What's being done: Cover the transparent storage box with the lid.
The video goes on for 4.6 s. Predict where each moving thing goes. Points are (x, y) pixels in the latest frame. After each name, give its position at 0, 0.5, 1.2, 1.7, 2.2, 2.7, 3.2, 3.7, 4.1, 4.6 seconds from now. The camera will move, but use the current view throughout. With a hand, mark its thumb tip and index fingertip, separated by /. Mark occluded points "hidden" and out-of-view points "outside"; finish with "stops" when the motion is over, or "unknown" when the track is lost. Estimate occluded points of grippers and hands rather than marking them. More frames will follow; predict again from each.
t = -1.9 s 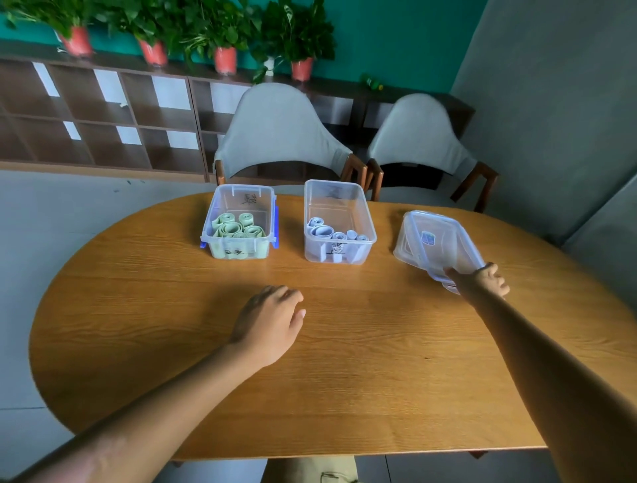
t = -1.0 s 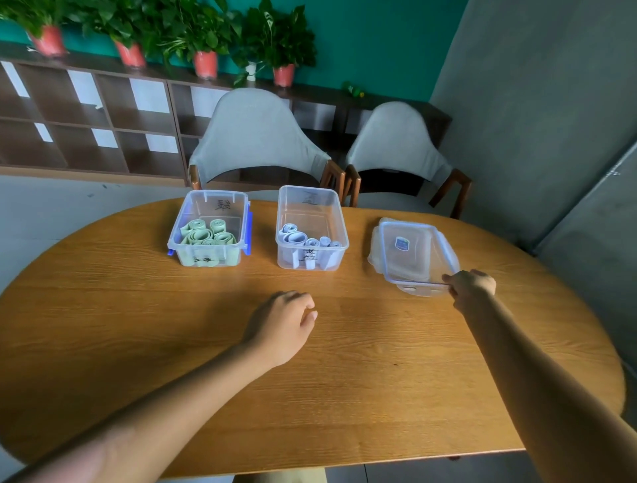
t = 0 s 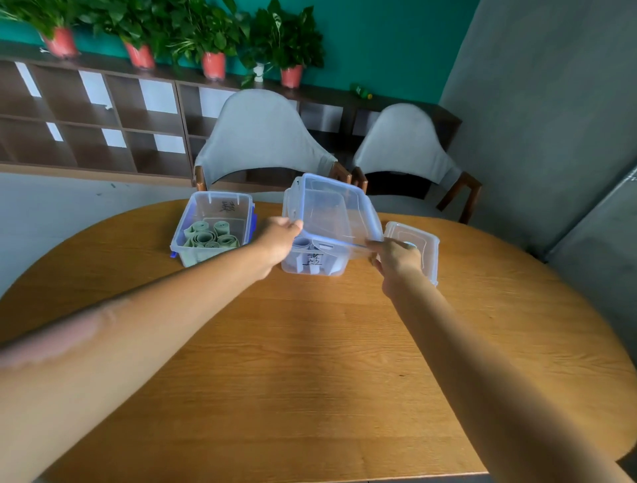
large clear lid with blue rim: (334, 212) (320, 205) (316, 217) (315, 233) (314, 254) stops
large clear box with blue-white rolls: (317, 239) (317, 239) (314, 237) (314, 251) (312, 274) stops
left hand: (298, 220)/(295, 223) (281, 232)/(276, 229) (280, 238)/(280, 239) (276, 252)/(281, 259) (271, 279)/(270, 278) (290, 246)/(291, 226) (301, 242)/(305, 229) (291, 243)/(284, 218) (287, 247)/(280, 221) (327, 290)/(332, 258)
right hand: (363, 240)/(371, 243) (347, 242)/(367, 230) (342, 244)/(360, 237) (343, 265)/(357, 258) (345, 290)/(365, 276) (337, 255)/(347, 236) (330, 244)/(335, 230) (323, 251)/(343, 222) (329, 259)/(343, 225) (333, 226)/(338, 210)

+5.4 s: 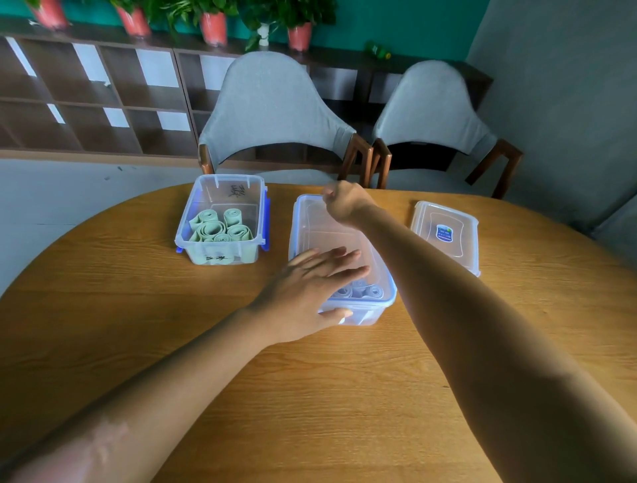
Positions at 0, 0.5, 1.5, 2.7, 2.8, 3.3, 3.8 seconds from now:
large clear lid with blue rim: (339, 250) (335, 216) stops
large clear box with blue-white rolls: (338, 270) (335, 230) stops
small clear lid with blue label: (445, 237) (443, 238) (443, 211) (189, 191) (189, 193) (201, 200) (209, 203)
left hand: (350, 309)/(367, 262) (346, 279)/(363, 237) (347, 257)/(350, 204) (140, 211)/(151, 205) (139, 209)/(148, 201) (165, 203)/(166, 205) (191, 214)/(184, 203)
right hand: (328, 193)/(327, 200) (412, 211)/(428, 204) (406, 220)/(450, 208) (164, 204)/(227, 182) (160, 208)/(222, 186) (204, 198)/(232, 191) (243, 205)/(273, 210)

